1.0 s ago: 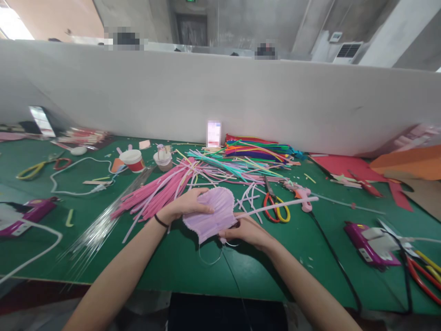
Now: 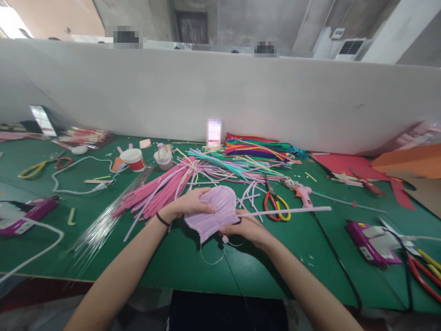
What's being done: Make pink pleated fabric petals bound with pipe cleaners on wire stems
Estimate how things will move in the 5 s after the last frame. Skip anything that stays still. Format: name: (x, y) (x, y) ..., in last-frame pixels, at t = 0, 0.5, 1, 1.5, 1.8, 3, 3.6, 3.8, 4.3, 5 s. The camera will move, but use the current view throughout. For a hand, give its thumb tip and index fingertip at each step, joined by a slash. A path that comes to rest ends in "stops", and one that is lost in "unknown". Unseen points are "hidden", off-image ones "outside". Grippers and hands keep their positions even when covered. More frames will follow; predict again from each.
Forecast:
pink pleated petal on wire stem: (212, 213) (209, 209) (211, 206) (217, 203) (221, 202) (220, 199) stops
light pink pipe cleaner: (284, 211) (297, 195) (273, 182) (261, 179) (263, 181) (259, 186) (248, 188) (247, 193) (248, 194) (234, 183)
left hand: (217, 211)/(220, 195) (212, 193)/(211, 195) (209, 186)/(205, 193) (213, 191)/(214, 189) (215, 226)/(215, 223) (213, 215)/(216, 216) (212, 205)/(214, 205) (213, 203)/(214, 202) (213, 204)/(213, 206) (213, 205)/(216, 206)
right hand: (222, 231)/(220, 227) (262, 188)/(248, 195) (243, 197)/(244, 210) (238, 203)/(240, 207) (249, 196)/(247, 203) (245, 197)/(245, 202) (235, 207)/(234, 212) (232, 212)/(228, 215) (230, 213)/(225, 212) (224, 211)/(220, 211)

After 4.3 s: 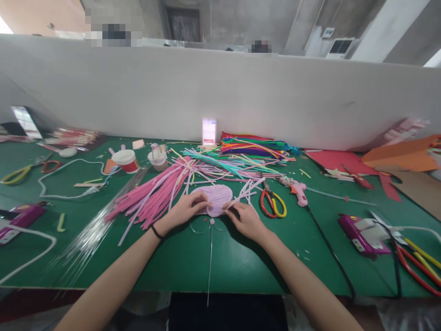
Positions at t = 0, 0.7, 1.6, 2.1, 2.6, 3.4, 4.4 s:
light pink pipe cleaner: (244, 192) (230, 182) (217, 183) (220, 179) (216, 181) (192, 193) (189, 202)
left hand: (210, 204)/(209, 206) (209, 205)/(212, 206) (216, 211)/(216, 211) (215, 208)/(215, 210) (216, 210)/(214, 208) (216, 216)/(211, 210) (211, 215)/(211, 215)
right hand: (227, 212)/(221, 211) (221, 210)/(217, 211) (220, 209)/(215, 206) (219, 210)/(218, 204) (216, 213)/(216, 211) (218, 208)/(218, 210) (224, 205)/(224, 208)

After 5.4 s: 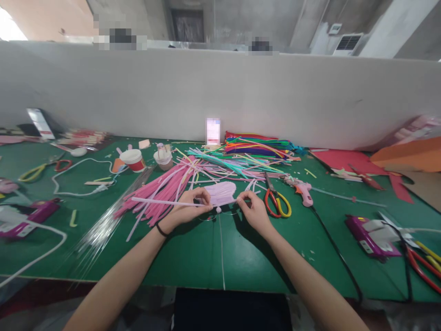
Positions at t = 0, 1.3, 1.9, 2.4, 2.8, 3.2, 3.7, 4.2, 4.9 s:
pink pleated petal on wire stem: (220, 194) (224, 175) (222, 185) (226, 182) (227, 180) (227, 178) (228, 169) (226, 176) (224, 186)
light pink pipe cleaner: (172, 203) (215, 225) (231, 153) (234, 153) (236, 152) (228, 150) (237, 146) (251, 184) (262, 211)
left hand: (213, 207)/(209, 204) (203, 180)/(206, 162) (229, 161)/(223, 167) (232, 159)/(229, 165) (235, 160)/(229, 166) (234, 156)/(228, 162) (230, 149)/(227, 153) (230, 153)/(228, 157) (230, 164)/(231, 166)
right hand: (239, 198)/(239, 201) (244, 177)/(244, 172) (231, 153)/(234, 154) (237, 152)/(239, 157) (237, 153)/(239, 157) (239, 155)/(233, 153) (250, 142)/(263, 134) (242, 158)/(244, 158) (233, 171)/(236, 171)

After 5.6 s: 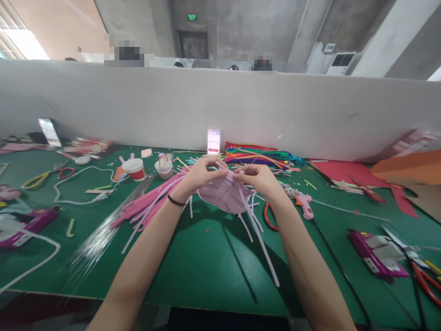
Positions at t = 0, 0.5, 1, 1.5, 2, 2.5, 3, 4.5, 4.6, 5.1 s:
pink pleated petal on wire stem: (223, 193) (223, 194) (222, 196) (217, 181) (216, 179) (208, 180) (209, 179) (216, 185) (216, 185) (219, 206)
light pink pipe cleaner: (258, 232) (258, 231) (264, 232) (243, 175) (247, 159) (229, 166) (231, 167) (248, 177) (244, 175) (255, 174)
left hand: (229, 172)/(227, 172) (229, 174)/(225, 175) (229, 175)/(229, 176) (220, 163)/(218, 164) (218, 161)/(216, 161) (218, 161)/(216, 160) (215, 159)/(214, 159) (216, 161)/(214, 161) (219, 164)/(217, 164) (218, 192)/(217, 192)
right hand: (234, 176)/(233, 175) (232, 179)/(234, 177) (233, 180)/(234, 172) (246, 179)/(246, 173) (248, 168)/(236, 167) (225, 183)/(215, 184) (227, 181)/(218, 181) (256, 183)/(249, 172) (247, 185)/(242, 167) (232, 193)/(231, 194)

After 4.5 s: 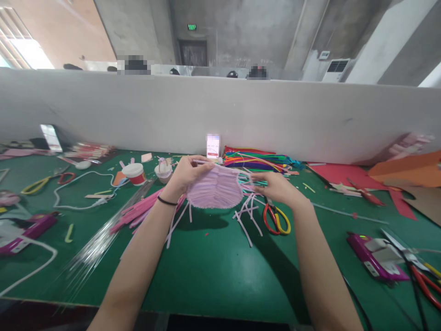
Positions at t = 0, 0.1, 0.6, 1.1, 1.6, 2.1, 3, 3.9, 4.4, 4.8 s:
pink pleated petal on wire stem: (215, 188) (215, 189) (219, 209) (216, 212) (216, 215) (215, 215) (214, 214) (217, 224) (221, 234) (219, 237)
light pink pipe cleaner: (247, 180) (242, 179) (253, 177) (251, 182) (251, 183) (248, 190) (239, 198) (212, 217) (227, 234) (224, 233)
left hand: (215, 165)/(213, 165) (218, 168)/(216, 168) (217, 196)/(216, 196) (214, 199)/(215, 195) (218, 203)/(217, 203) (217, 200)/(215, 203) (216, 200)/(214, 201) (219, 198)/(225, 204) (226, 206)/(226, 201) (226, 206)/(225, 205)
right hand: (255, 186)/(248, 176) (246, 189)/(240, 171) (231, 197)/(230, 198) (227, 202)/(226, 202) (228, 205)/(227, 202) (238, 199)/(238, 198) (235, 199)/(233, 203) (234, 198)/(232, 200) (229, 202)/(227, 204) (227, 204)/(228, 208)

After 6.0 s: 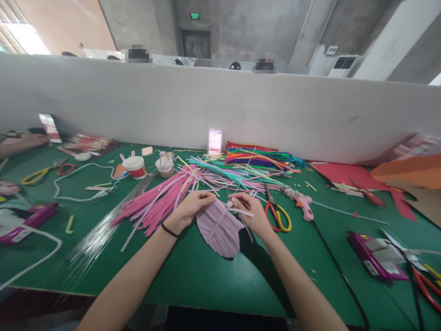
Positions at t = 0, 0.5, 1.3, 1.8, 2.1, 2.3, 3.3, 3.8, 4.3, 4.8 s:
pink pleated petal on wire stem: (220, 228) (221, 214) (223, 216) (223, 223) (222, 221) (221, 217) (217, 217) (221, 215) (222, 211) (223, 211)
light pink pipe cleaner: (240, 211) (240, 192) (240, 197) (238, 204) (236, 201) (236, 198) (236, 202) (238, 198) (248, 196) (240, 194)
left hand: (220, 199)/(217, 203) (214, 192)/(212, 194) (217, 194)/(210, 185) (224, 201)/(223, 201) (223, 199)/(221, 200) (221, 196)/(219, 199) (219, 194)/(216, 198) (220, 194)/(218, 198) (219, 192)/(217, 194) (220, 195)/(219, 192)
right hand: (233, 200)/(229, 199) (238, 195)/(236, 193) (233, 202)/(232, 200) (230, 205)/(228, 204) (231, 202)/(228, 203) (234, 200)/(232, 201) (236, 202)/(231, 201) (236, 197)/(234, 197) stops

